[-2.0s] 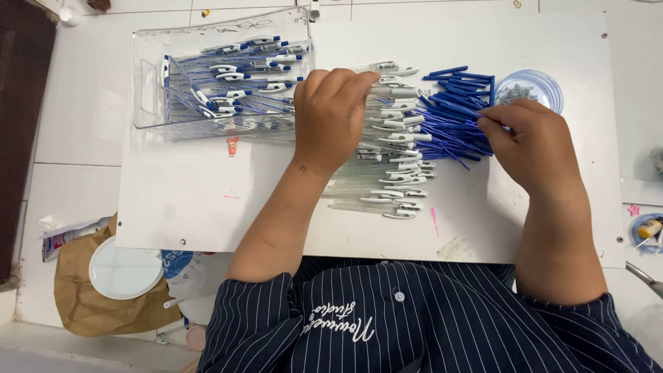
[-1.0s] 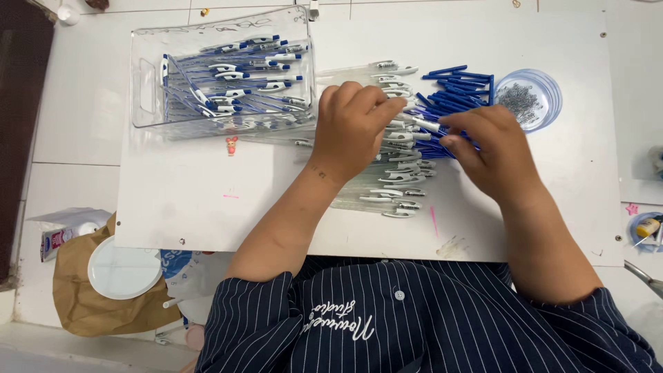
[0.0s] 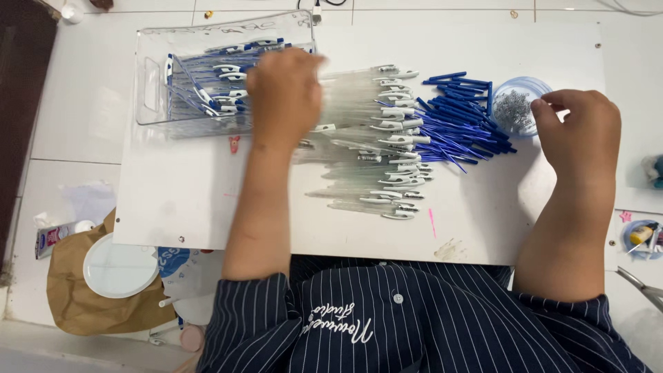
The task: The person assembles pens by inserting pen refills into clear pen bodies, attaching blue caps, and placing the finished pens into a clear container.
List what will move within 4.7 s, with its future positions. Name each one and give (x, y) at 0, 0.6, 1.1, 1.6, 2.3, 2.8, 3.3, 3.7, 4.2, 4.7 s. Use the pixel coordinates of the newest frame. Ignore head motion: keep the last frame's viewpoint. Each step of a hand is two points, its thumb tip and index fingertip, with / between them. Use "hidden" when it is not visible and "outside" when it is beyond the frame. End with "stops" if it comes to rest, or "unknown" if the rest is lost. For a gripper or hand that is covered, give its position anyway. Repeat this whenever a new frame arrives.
clear pen with white clip: hidden (273, 72) (325, 63) (410, 136) (417, 138) (394, 122) (386, 115) (394, 132) (384, 124) (395, 127)
blue pen refill: hidden hidden hidden hidden hidden (475, 106) (483, 97) (456, 125) (462, 122) (450, 124)
left hand: (311, 84)/(324, 59) (277, 87)/(281, 77) (319, 64)/(324, 60) (403, 141)/(414, 129) (403, 143)/(414, 133) (374, 127)/(389, 121) (377, 124)/(382, 110) (383, 137)/(396, 123) (371, 130)/(387, 116) (385, 132)/(397, 120)
right hand: (539, 102)/(538, 102) (515, 113)/(520, 97) (491, 106)/(488, 106) (449, 123)/(443, 122) (453, 124)/(458, 131) (536, 87)/(528, 107) (556, 83)/(538, 99) (486, 110)/(478, 121) (484, 107)/(486, 121) (441, 134)/(436, 130)

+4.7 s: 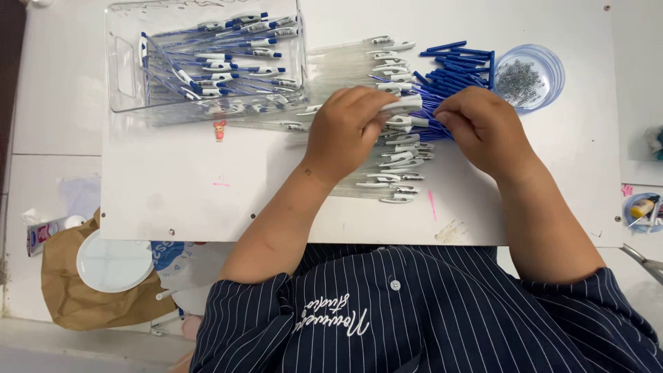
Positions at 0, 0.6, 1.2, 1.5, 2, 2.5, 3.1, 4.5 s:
clear pen with white clip: (392, 106) (383, 98) (393, 101) (411, 119) (409, 124) (377, 97) (335, 102) hidden
clear pen with white clip: hidden hidden hidden hidden hidden hidden (247, 41) (413, 108)
left hand: (381, 112)/(395, 98) (393, 108)/(393, 88) (371, 109)/(395, 86) (387, 110)/(421, 101) (391, 107)/(417, 114) (347, 112)/(378, 90) (239, 54)/(259, 33) (405, 118)/(409, 94)
right hand: (442, 112)/(437, 107) (495, 92)/(492, 89) (479, 110)/(468, 107) (462, 96)/(441, 102) (431, 123)/(416, 138) (542, 56)/(533, 55) (524, 65)/(529, 60) (452, 108)/(450, 104)

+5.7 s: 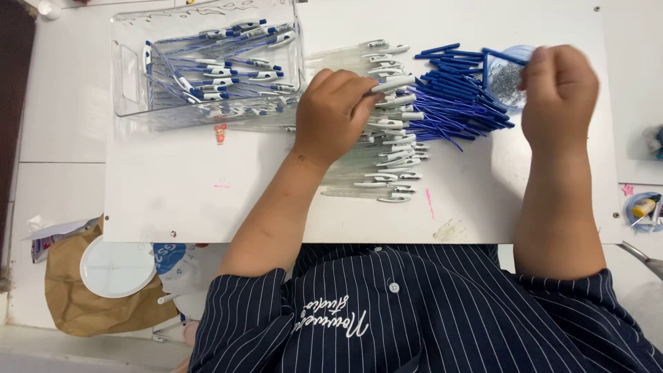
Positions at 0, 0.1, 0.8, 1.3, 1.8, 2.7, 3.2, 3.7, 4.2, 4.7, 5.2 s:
clear pen with white clip: (380, 87) (386, 93) (399, 117) (361, 90) (403, 99) (402, 103) (364, 101) (287, 130) stops
clear pen with white clip: hidden hidden hidden hidden hidden hidden hidden (251, 59) (247, 21) (415, 123) (415, 127)
blue pen refill: (492, 53) (467, 70) hidden hidden hidden hidden hidden hidden hidden hidden hidden
left hand: (378, 94)/(376, 86) (383, 98)/(383, 92) (383, 94)/(404, 101) (346, 77)/(369, 66) (390, 106)/(393, 108) (393, 115)/(400, 94) (374, 96)/(370, 85) (247, 64)/(259, 57) (254, 26)/(254, 22) (406, 133)/(427, 112) (403, 135)/(427, 119)
right hand: (543, 51)/(524, 84) (502, 72)/(515, 100) (426, 113)/(421, 143) (491, 88)/(487, 104) (460, 103)/(460, 112) (466, 94)/(466, 96) (530, 69)/(532, 67) (522, 76)/(525, 68) (513, 73)/(513, 68) (460, 105)/(456, 102) (461, 96)/(458, 116)

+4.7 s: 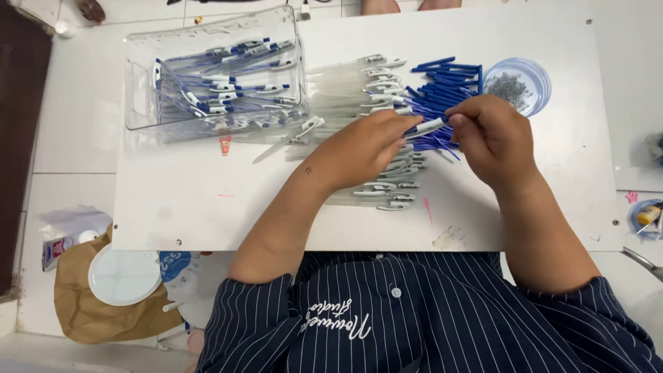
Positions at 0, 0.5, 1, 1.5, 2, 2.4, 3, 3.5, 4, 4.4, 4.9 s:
clear pen with white clip: (410, 132) (411, 136) (387, 115) (401, 119) (357, 96) (352, 93) (394, 116) (373, 105) (320, 122) (292, 135) (292, 135)
clear pen with white clip: hidden hidden hidden hidden hidden hidden hidden hidden hidden (257, 92) (339, 59)
blue pen refill: hidden (446, 123) (470, 89) hidden hidden hidden hidden hidden hidden hidden hidden
left hand: (400, 142)/(421, 122) (398, 143)/(421, 128) (373, 130)/(396, 113) (374, 117)/(407, 110) (338, 101)/(363, 85) (328, 98)/(356, 81) (367, 118)/(391, 112) (350, 119)/(375, 99) (293, 77)/(310, 51) (254, 94)/(268, 92) (321, 72)/(340, 56)
right hand: (453, 114)/(449, 111) (453, 105)/(452, 125) (503, 77)/(510, 100) (432, 129)/(430, 123) (486, 96)/(477, 90) (499, 96)/(491, 92) (434, 133)/(433, 112) (511, 87)/(507, 87) (525, 82)/(530, 83) (520, 89)/(520, 88) (469, 100)/(469, 94)

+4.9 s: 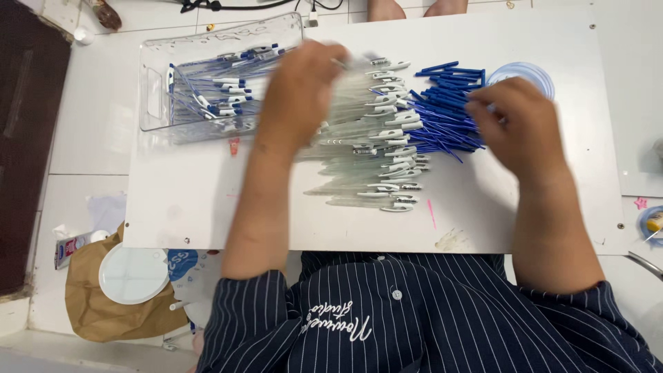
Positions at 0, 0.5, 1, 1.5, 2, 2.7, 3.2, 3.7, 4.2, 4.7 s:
clear pen with white clip: (344, 64) (406, 128) (408, 137) (387, 118) (386, 114) (397, 125) (378, 106) (368, 97) (391, 113) (405, 129)
blue pen refill: hidden hidden hidden (476, 97) (458, 107) hidden hidden hidden hidden hidden
left hand: (327, 77)/(345, 62) (401, 141)/(415, 121) (400, 144)/(418, 131) (378, 126)/(393, 114) (370, 119)/(390, 111) (386, 106)/(399, 118) (362, 97)/(386, 103) (343, 97)/(374, 94) (375, 101)/(400, 103) (396, 110)/(416, 117)
right hand: (472, 104)/(472, 99) (443, 121)/(442, 114) (446, 123)/(441, 142) (522, 90)/(513, 115) (483, 107)/(482, 114) (427, 137)/(421, 129) (454, 125)/(450, 130) (524, 121)/(518, 127) (472, 98)/(465, 120) (435, 127)/(418, 147)

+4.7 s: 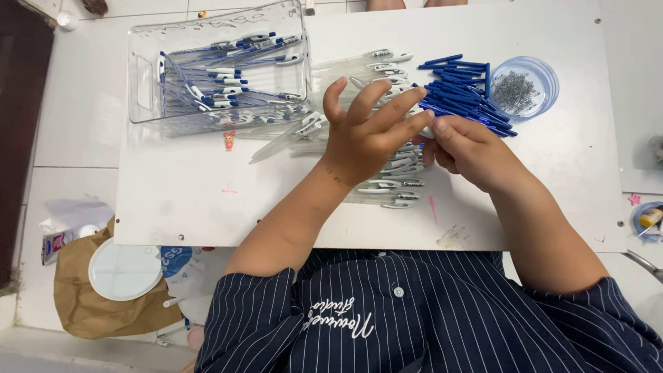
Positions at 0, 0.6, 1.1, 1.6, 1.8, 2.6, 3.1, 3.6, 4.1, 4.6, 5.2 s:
clear pen with white clip: (412, 124) (380, 99) hidden hidden hidden hidden hidden hidden hidden hidden hidden
clear pen with white clip: hidden hidden hidden (247, 59) (241, 48) (412, 109) (397, 96) (391, 97) (410, 115) (365, 92) (400, 96)
blue pen refill: hidden hidden hidden hidden hidden hidden (476, 92) (464, 105) hidden hidden hidden
left hand: (405, 105)/(427, 112) (358, 110)/(388, 88) (292, 62)/(299, 34) (264, 77)/(269, 76) (241, 47)/(246, 45) (394, 113)/(404, 106) (379, 106)/(389, 98) (372, 104)/(383, 96) (399, 107)/(410, 112) (346, 79)/(372, 79) (365, 97)/(392, 92)
right hand: (443, 122)/(424, 143) (540, 62)/(532, 80) (552, 57)/(538, 81) (526, 71)/(543, 110) (533, 68)/(549, 105) (463, 110)/(452, 115) (522, 92)/(508, 118) (507, 111)/(501, 121) (449, 107)/(435, 128) (466, 109)/(464, 120) (460, 117)/(465, 104)

